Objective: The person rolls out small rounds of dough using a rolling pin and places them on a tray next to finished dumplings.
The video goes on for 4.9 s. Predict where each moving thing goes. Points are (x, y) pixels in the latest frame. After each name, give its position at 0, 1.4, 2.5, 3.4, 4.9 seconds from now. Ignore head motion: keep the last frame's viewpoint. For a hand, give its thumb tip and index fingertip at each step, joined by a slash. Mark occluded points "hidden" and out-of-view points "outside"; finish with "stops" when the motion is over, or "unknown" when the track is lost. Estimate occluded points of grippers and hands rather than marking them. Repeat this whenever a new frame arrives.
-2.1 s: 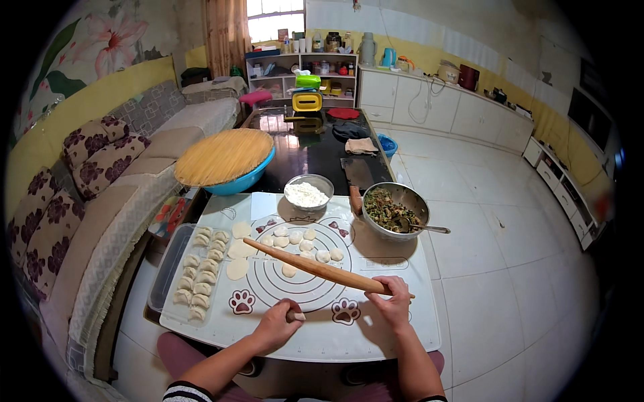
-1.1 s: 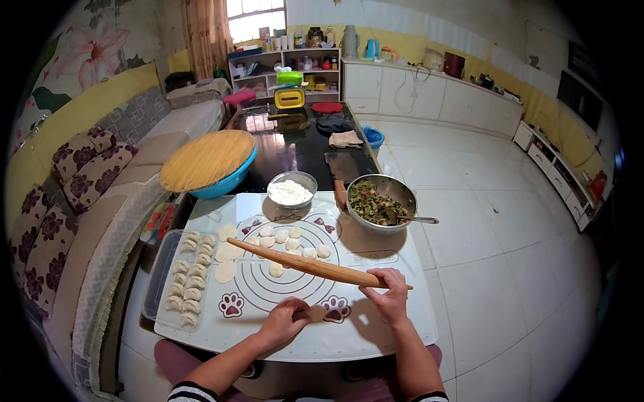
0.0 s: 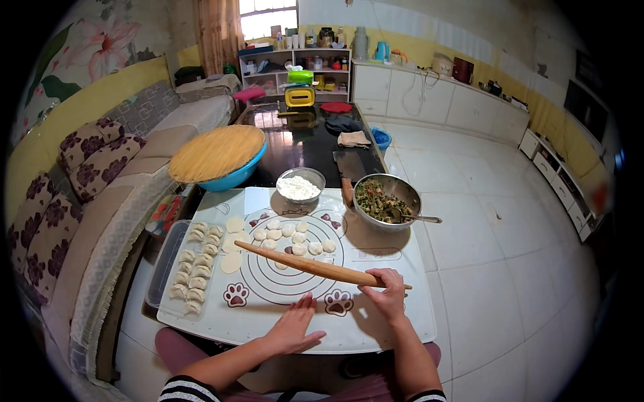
wooden rolling pin: (322, 269) (304, 318) (301, 308) (302, 300) (299, 301)
left hand: (324, 336)/(314, 301) (270, 340)/(237, 309) (272, 328)/(237, 300) (272, 316)/(241, 289) (265, 318)/(245, 285)
right hand: (361, 286)/(368, 275) (339, 316)/(342, 304) (340, 307)/(344, 293) (347, 296)/(351, 286) (345, 303)/(349, 291)

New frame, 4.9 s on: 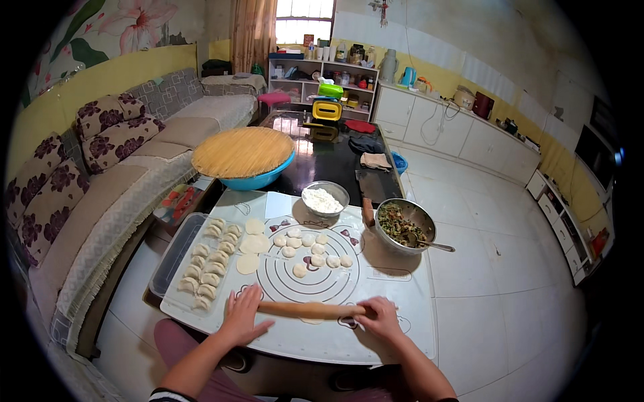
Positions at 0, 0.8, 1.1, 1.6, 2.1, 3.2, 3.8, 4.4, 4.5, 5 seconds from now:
wooden rolling pin: (310, 311) (310, 318) (310, 304) (319, 290) (323, 287) (309, 325) (305, 300) (306, 316) (307, 323) (335, 281)
small dough round: (312, 320) (312, 320) (312, 320) (312, 322) (312, 323) (306, 314) (306, 314) (306, 314) (306, 314) (278, 301)
left hand: (273, 323)/(257, 288) (271, 332)/(258, 298) (274, 318)/(259, 286) (319, 331)/(320, 308) (308, 342)/(314, 313) (273, 342)/(244, 308) unknown
right hand: (354, 318)/(358, 306) (355, 322)/(358, 310) (352, 312)/(356, 301) (350, 300)/(356, 291) (356, 304)/(362, 295) (348, 323)/(353, 312) (339, 302)/(344, 292) (356, 316)/(360, 306) (355, 324)/(360, 314) (369, 305)/(378, 296)

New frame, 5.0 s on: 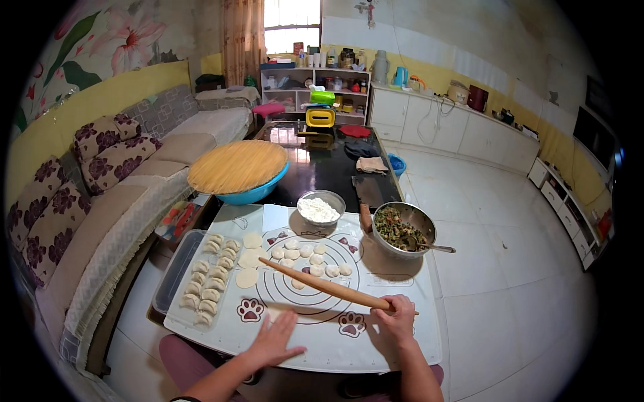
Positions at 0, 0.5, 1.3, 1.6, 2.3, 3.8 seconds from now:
wooden rolling pin: (335, 289) (333, 277) (332, 302) (349, 284) (356, 274) (336, 297)
small dough round: (279, 313) (264, 292) stops
small dough round: (298, 283) (313, 323) (301, 332) (297, 335) hidden hidden
left hand: (305, 347)/(294, 314) (323, 332)/(321, 307) (312, 345)/(314, 321) (298, 339)/(294, 326) (360, 315)/(362, 287) (333, 349)/(333, 315)
right hand: (371, 311)/(380, 302) (372, 309)/(381, 300) (370, 318)/(378, 309) (385, 309)/(395, 301) (395, 305)/(406, 296) (378, 314)/(387, 304)

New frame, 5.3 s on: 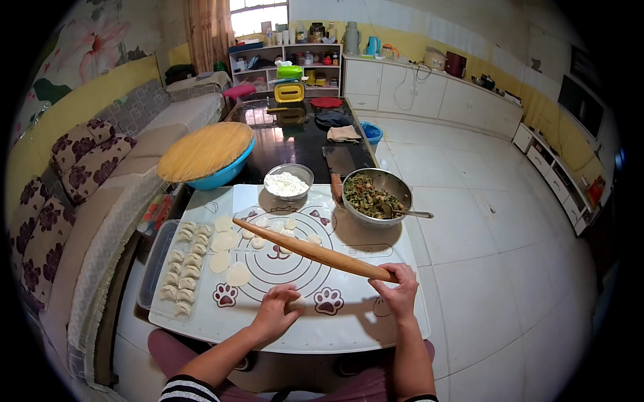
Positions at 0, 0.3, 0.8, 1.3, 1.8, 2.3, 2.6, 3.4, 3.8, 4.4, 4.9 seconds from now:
wooden rolling pin: (322, 255) (321, 256) (321, 259) (313, 274) (305, 283) (301, 306) (296, 304) (293, 301) (292, 308) (292, 297) (294, 305)
small dough round: (296, 305) (287, 305) (297, 314) (281, 316) (264, 316) (247, 317) stops
left hand: (299, 312)/(298, 292) (298, 311)/(296, 294) (309, 327)/(310, 299) (320, 331)/(297, 295) (314, 335)/(309, 300) (265, 326)/(238, 296) (265, 323)/(231, 296) (264, 323)/(231, 297) (266, 333)/(234, 302) (260, 318)/(233, 288) (264, 331)/(237, 299)
right hand: (371, 280)/(382, 270) (369, 281)/(380, 271) (367, 282)/(378, 272) (357, 289)/(366, 278) (349, 294)/(356, 283) (340, 306)/(345, 294) (328, 305)/(332, 292) (333, 298)/(338, 288) (338, 304)/(342, 294) (331, 300)/(335, 288) (342, 304)/(345, 292)

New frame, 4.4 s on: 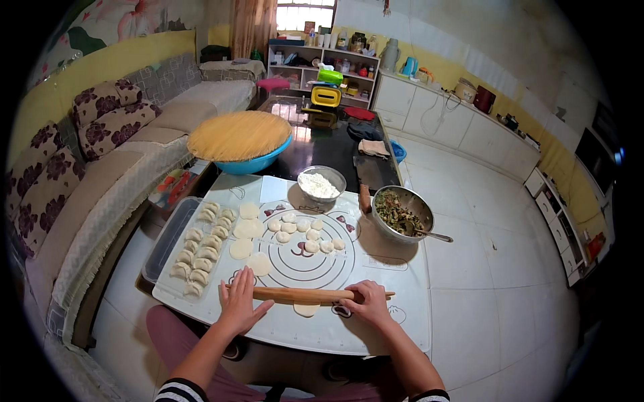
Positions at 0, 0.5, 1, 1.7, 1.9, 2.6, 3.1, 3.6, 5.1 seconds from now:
wooden rolling pin: (307, 295) (308, 304) (308, 310) (309, 306) (309, 291) (309, 305) (306, 288) (308, 297) (308, 307)
left hand: (272, 310)/(248, 276) (274, 325)/(251, 288) (267, 326)/(243, 291) (273, 332)/(252, 296) (266, 307)/(244, 275) (268, 325)/(243, 289) (266, 303)/(239, 273) (299, 316)/(285, 284) (268, 324)/(241, 290)
right hand: (344, 304)/(349, 293) (353, 309)/(358, 298) (346, 312)/(352, 300) (354, 307)/(359, 296) (343, 296)/(348, 285) (347, 304)/(353, 293) (340, 289)/(345, 279) (344, 303)/(347, 293) (347, 307)/(354, 296)

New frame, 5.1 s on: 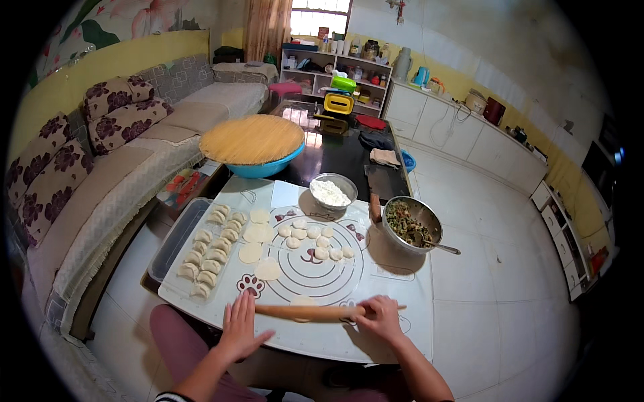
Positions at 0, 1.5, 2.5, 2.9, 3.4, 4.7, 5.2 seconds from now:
wooden rolling pin: (314, 314) (317, 298) (354, 244) (358, 245) stops
flat dumpling wrapper: (259, 233) (259, 233) (259, 233) (259, 233) (259, 233) (263, 230) (265, 220)
left hand: (273, 329)/(248, 294) (289, 319)/(274, 284) (284, 315)/(269, 280) (271, 278)/(262, 258) (266, 221)/(261, 212) (258, 220)/(261, 213) (259, 258)/(257, 249)
right hand: (352, 315)/(360, 304) (353, 308)/(357, 297) (383, 294)/(390, 285) (384, 294)/(392, 286) (389, 294)/(397, 286) stops

